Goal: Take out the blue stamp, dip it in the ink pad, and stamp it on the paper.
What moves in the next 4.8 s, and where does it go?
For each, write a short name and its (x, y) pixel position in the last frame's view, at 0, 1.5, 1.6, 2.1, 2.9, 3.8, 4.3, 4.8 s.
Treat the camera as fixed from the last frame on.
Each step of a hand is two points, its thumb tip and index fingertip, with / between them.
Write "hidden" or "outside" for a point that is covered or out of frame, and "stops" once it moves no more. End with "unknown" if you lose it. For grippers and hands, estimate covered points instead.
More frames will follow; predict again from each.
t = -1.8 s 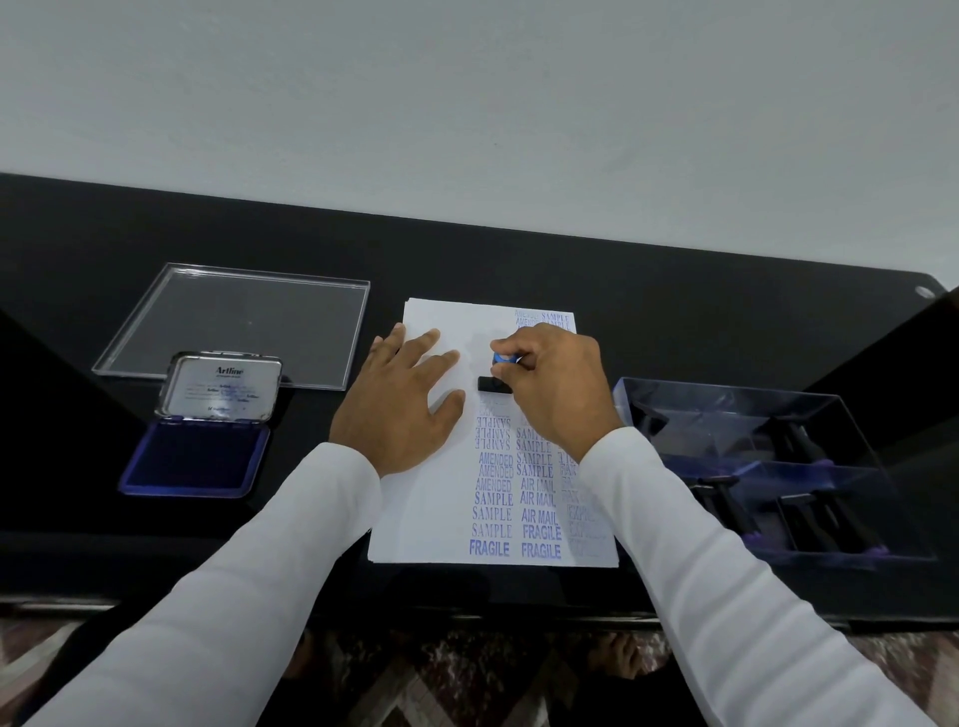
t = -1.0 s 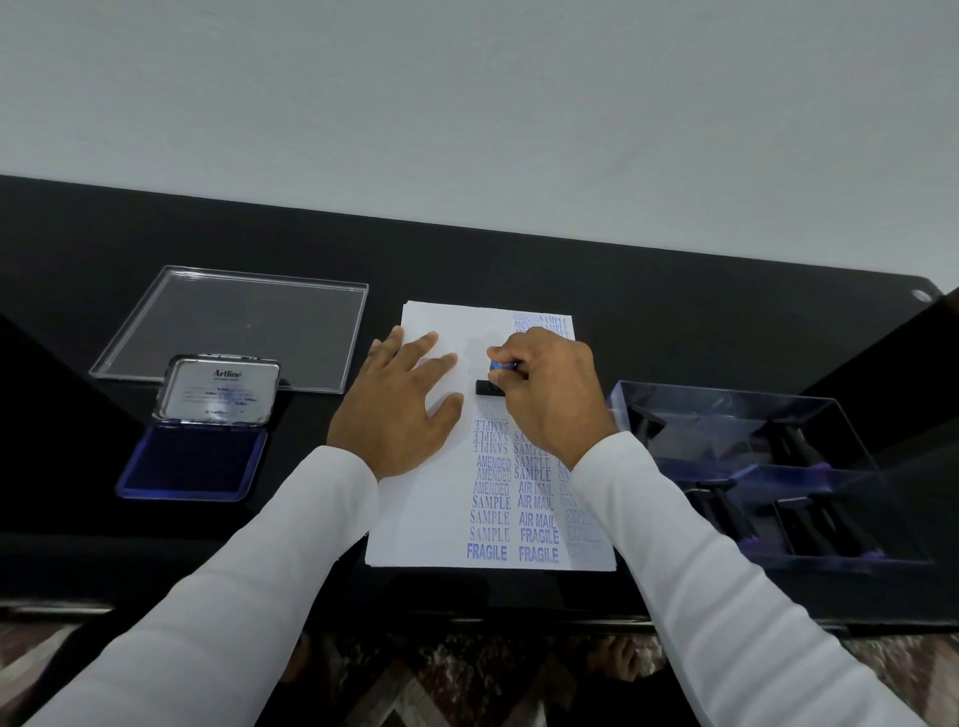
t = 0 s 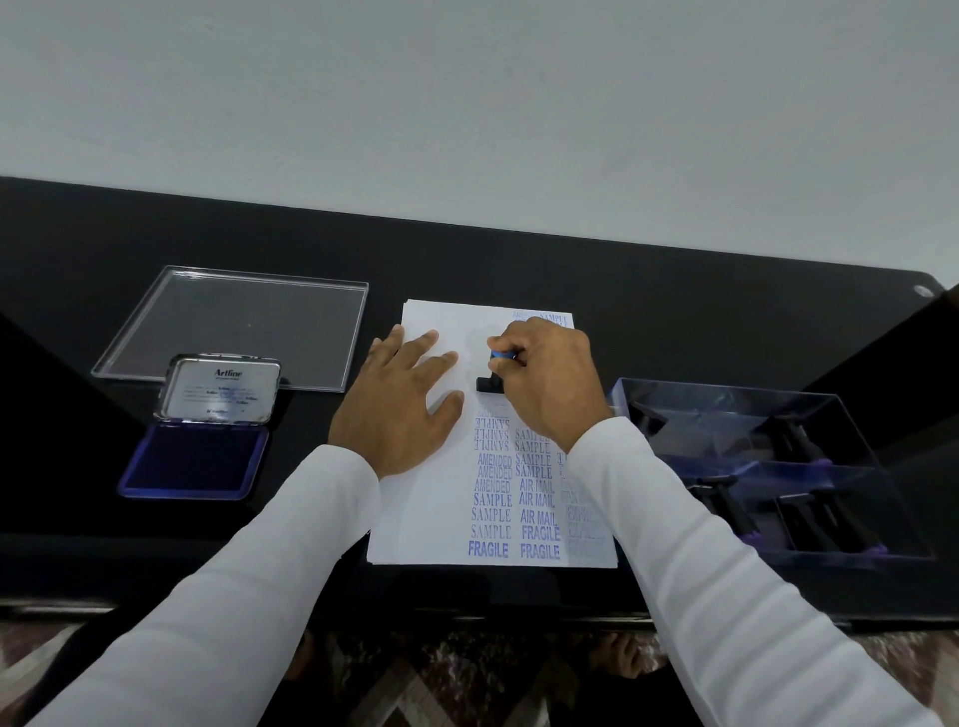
blue-capped black stamp: (499, 372) (498, 375) (499, 375) (499, 375) (499, 376) (524, 355) (535, 381) (551, 388)
right hand: (502, 355)/(496, 351) (504, 361)/(498, 357) (502, 362)/(498, 358) (501, 361)/(498, 355) (500, 363)/(497, 357) (535, 339)/(536, 325) (548, 359)/(549, 350) (568, 371)/(570, 364)

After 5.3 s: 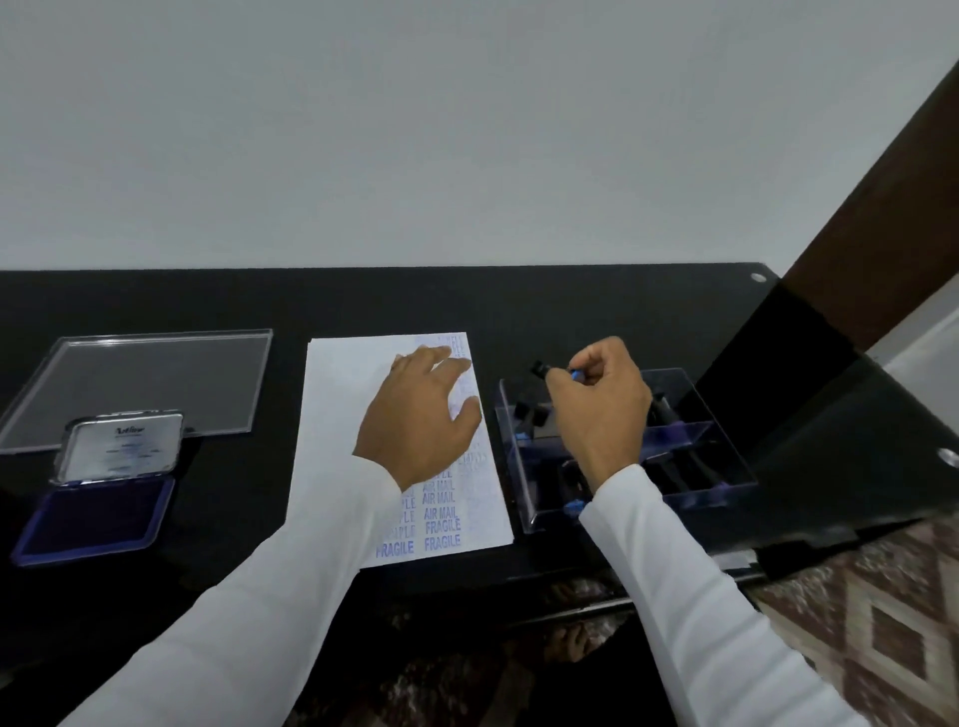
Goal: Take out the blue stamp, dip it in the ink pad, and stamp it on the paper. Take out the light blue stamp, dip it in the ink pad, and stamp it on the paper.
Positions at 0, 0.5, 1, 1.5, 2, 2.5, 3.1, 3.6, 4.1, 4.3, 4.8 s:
blue-capped black stamp: (556, 373) (649, 394) (637, 400) (629, 406) (625, 407) (630, 413) (636, 420) stops
light-blue-capped black stamp: (521, 421) hidden hidden hidden hidden hidden (528, 421) (541, 408) (544, 410) (540, 403) (396, 408)
left hand: (478, 394)/(462, 353) (588, 403)/(581, 364) (591, 413)/(583, 375) (592, 413)/(583, 377) (593, 412)/(584, 375) (541, 398)/(533, 365) (483, 438)/(475, 408) (483, 434)/(476, 406) (482, 436)/(474, 407) (484, 430)/(469, 396) (366, 444)/(348, 401)
right hand: (564, 375)/(576, 372) (651, 402)/(662, 397) (646, 409)/(644, 400) (649, 410)/(642, 406) (638, 410)/(633, 413) (590, 396)/(581, 381) (525, 417)/(531, 444) (538, 410)/(536, 399) (549, 410)/(544, 387) (544, 404)/(538, 382) (396, 408)/(394, 382)

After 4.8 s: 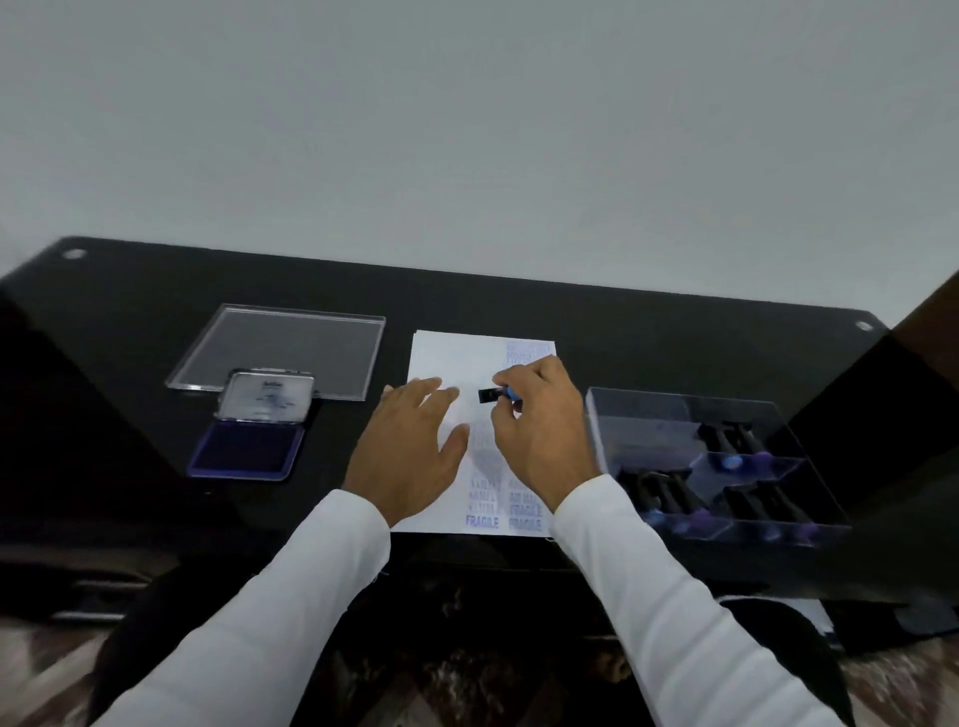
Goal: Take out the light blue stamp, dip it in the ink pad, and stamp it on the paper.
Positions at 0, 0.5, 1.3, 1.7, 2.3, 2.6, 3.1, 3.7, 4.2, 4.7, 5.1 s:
light-blue-capped black stamp: (499, 396) (326, 409) (233, 428) stops
left hand: (467, 423)/(453, 384) (289, 444)/(274, 409) (203, 477)/(187, 436) stops
right hand: (499, 395)/(499, 373) (330, 409)/(327, 389) (237, 423)/(227, 407) (230, 418)/(225, 406) (231, 420)/(224, 404) (230, 424)/(225, 410) (230, 417)/(224, 402) (235, 429)/(234, 421) (231, 416)/(224, 400) (236, 427)/(228, 412) (233, 418)/(226, 398)

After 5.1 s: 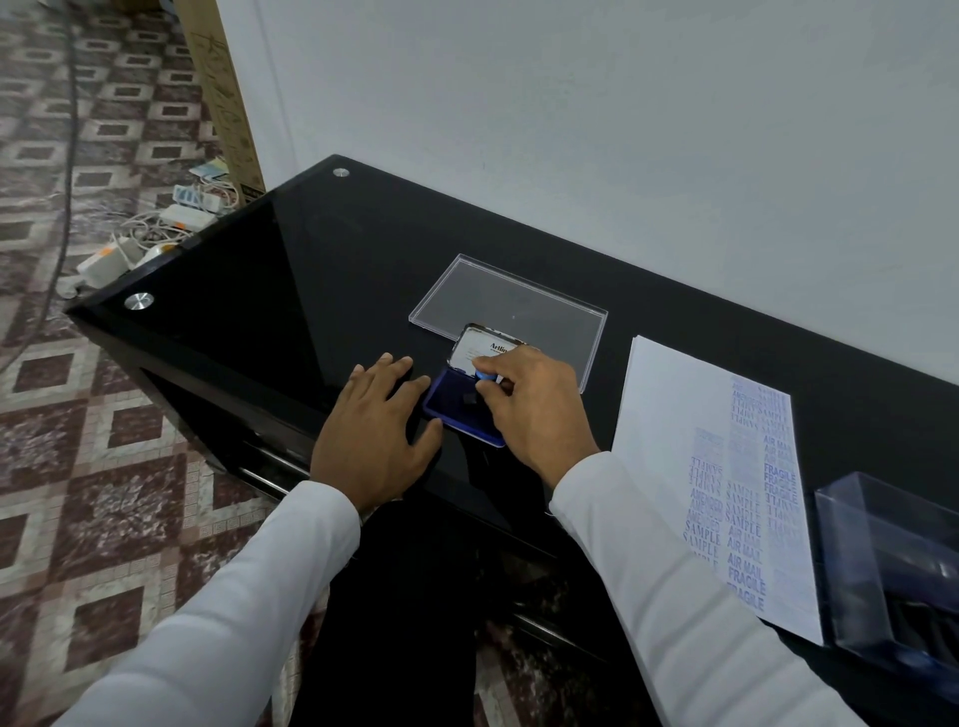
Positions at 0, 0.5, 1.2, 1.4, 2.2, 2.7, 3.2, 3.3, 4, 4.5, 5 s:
light-blue-capped black stamp: (479, 385) (480, 391) (480, 388) (480, 390) (479, 388) (480, 387) (533, 389) (565, 396) (751, 432) (747, 418) (735, 415)
left hand: (438, 420)/(424, 376) (438, 420)/(423, 377) (438, 419)/(423, 376) (437, 420)/(423, 377) (438, 420)/(424, 376) (438, 420)/(424, 375) (490, 421)/(472, 370) (526, 426)/(504, 378) (690, 444)/(674, 394) (692, 426)/(682, 386) (688, 430)/(678, 393)
right hand: (486, 377)/(481, 355) (487, 388)/(482, 372) (484, 381)/(480, 357) (484, 386)/(481, 366) (485, 381)/(481, 357) (486, 383)/(483, 358) (540, 386)/(538, 362) (572, 394)/(569, 370) (757, 423)/(762, 403) (752, 408)/(753, 392) (742, 406)/(743, 388)

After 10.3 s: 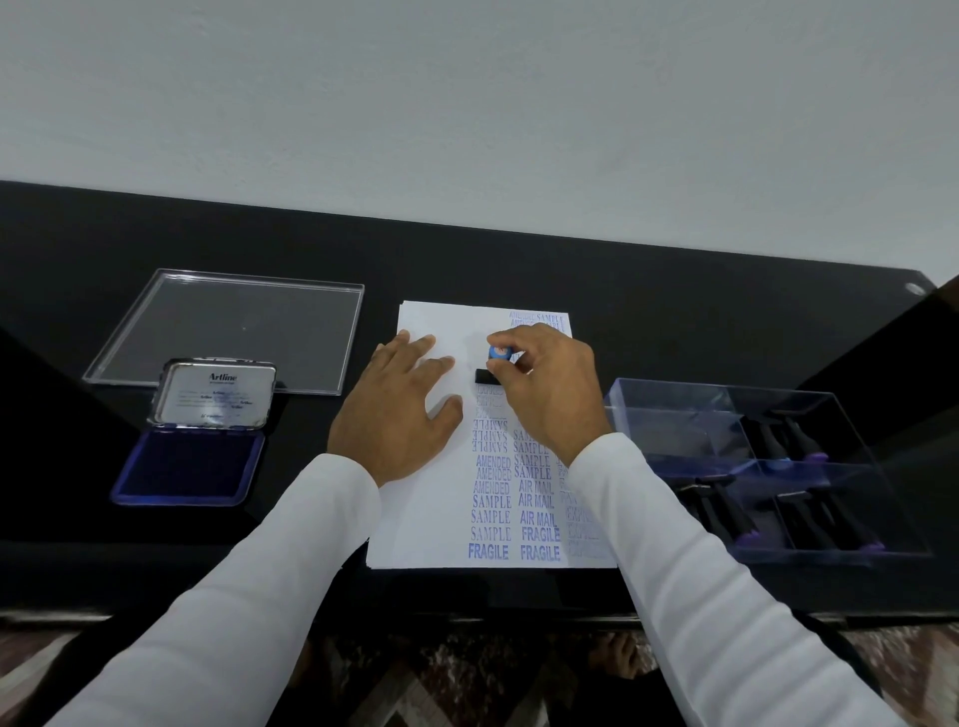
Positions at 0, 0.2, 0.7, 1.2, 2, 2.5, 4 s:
light-blue-capped black stamp: (494, 366) (495, 365) (495, 364) (538, 351) (546, 356) (548, 357) (392, 372)
left hand: (461, 393)/(448, 353) (462, 393)/(449, 353) (461, 393)/(448, 353) (461, 392)/(449, 353) (459, 392)/(449, 352) (461, 392)/(450, 353) (312, 414)/(298, 362)
right hand: (493, 356)/(494, 338) (495, 354)/(497, 332) (495, 353)/(497, 331) (560, 334)/(562, 324) (576, 338)/(576, 330) (577, 340)/(577, 332) (421, 341)/(420, 334)

